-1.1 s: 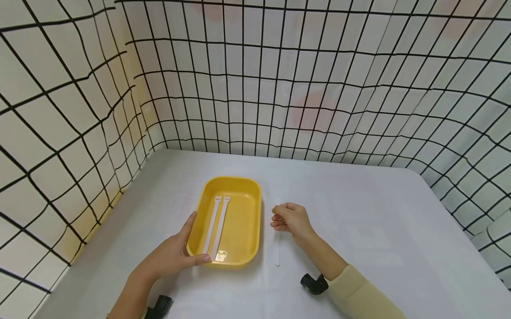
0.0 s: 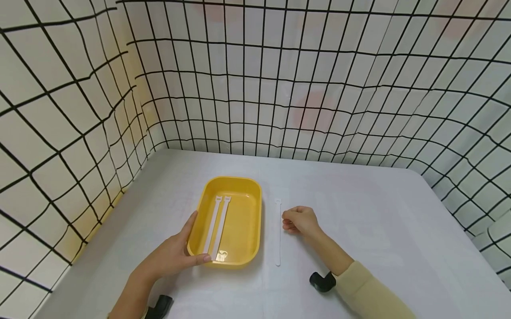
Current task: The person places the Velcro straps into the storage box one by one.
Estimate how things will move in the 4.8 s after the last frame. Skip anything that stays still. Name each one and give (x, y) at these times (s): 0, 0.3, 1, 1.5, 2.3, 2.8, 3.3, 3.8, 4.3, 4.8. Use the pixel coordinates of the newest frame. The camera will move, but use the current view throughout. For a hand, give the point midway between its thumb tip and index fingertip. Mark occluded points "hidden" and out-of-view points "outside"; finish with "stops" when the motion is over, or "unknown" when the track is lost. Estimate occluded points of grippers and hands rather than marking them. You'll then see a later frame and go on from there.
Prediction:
white Velcro strap: (278, 233) (278, 233) (279, 234) (279, 234) (278, 228) (277, 226) (277, 217) (273, 212) (264, 210) (257, 209)
right hand: (287, 216) (284, 219) (282, 224) (281, 223) (278, 217) (278, 216) (281, 207) (277, 200) (270, 198) (264, 198)

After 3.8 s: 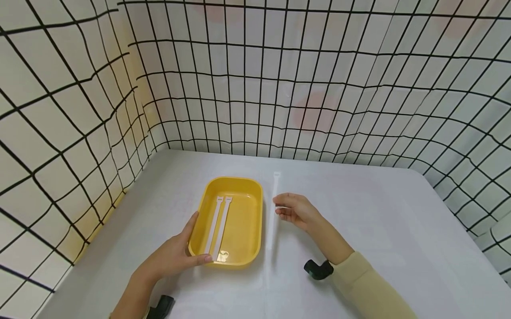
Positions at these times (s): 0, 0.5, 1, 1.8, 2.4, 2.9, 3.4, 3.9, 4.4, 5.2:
white Velcro strap: (273, 212) (265, 210) (259, 209) (249, 209) (243, 210) (236, 210) (230, 212) (225, 215) (226, 217) (228, 223)
right hand: (278, 200) (271, 198) (265, 198) (256, 197) (248, 198) (242, 199) (236, 201) (230, 204) (230, 207) (233, 215)

